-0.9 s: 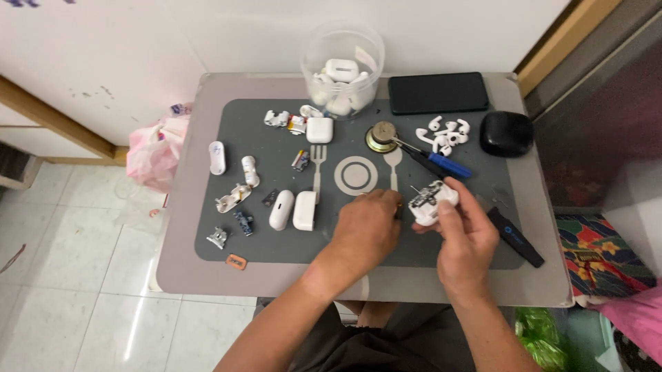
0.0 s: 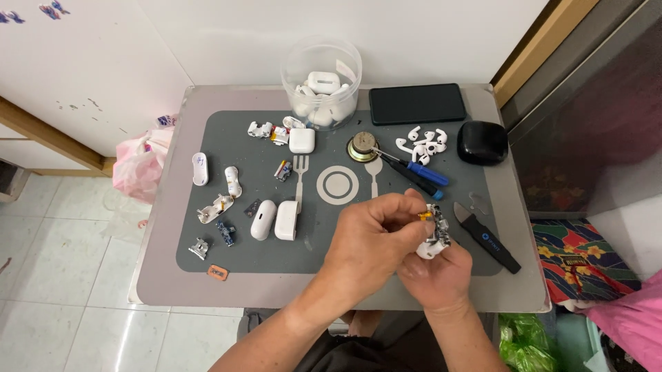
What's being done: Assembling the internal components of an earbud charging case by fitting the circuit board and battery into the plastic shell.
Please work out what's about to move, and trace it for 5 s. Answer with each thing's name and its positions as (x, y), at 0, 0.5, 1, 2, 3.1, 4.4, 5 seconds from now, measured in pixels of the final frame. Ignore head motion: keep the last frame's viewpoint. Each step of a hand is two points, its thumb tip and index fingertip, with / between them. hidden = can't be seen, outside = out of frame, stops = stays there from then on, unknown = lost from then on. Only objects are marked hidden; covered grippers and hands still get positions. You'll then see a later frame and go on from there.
white charging case insert with circuit board: (434, 232) (425, 228) (424, 220) (411, 219) (412, 220) (401, 219) (395, 229)
white charging case outer shell: (287, 220) (287, 220) (298, 216) (324, 205) (355, 199) (380, 217) (409, 223)
left hand: (430, 224)/(431, 223) (418, 219)/(431, 212) (306, 199)/(307, 192) (325, 214)/(321, 185) (352, 220)/(345, 182) (399, 196)/(404, 183) (435, 205)/(437, 191)
right hand: (429, 234)/(411, 201) (431, 221)/(412, 197) (438, 220)/(419, 189) (427, 224)/(415, 194) (427, 224)/(413, 197) (418, 223)/(404, 199) (409, 225)/(395, 199)

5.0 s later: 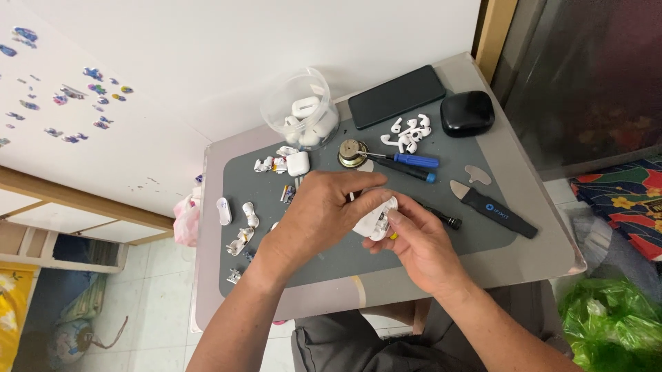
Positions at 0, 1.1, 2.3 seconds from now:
white charging case outer shell: (370, 217) (381, 205) (342, 203)
left hand: (388, 194)/(391, 181) (383, 223)/(369, 180) (343, 218)/(338, 181)
right hand: (392, 216)/(376, 196) (393, 206)/(385, 189) (351, 211)/(348, 192)

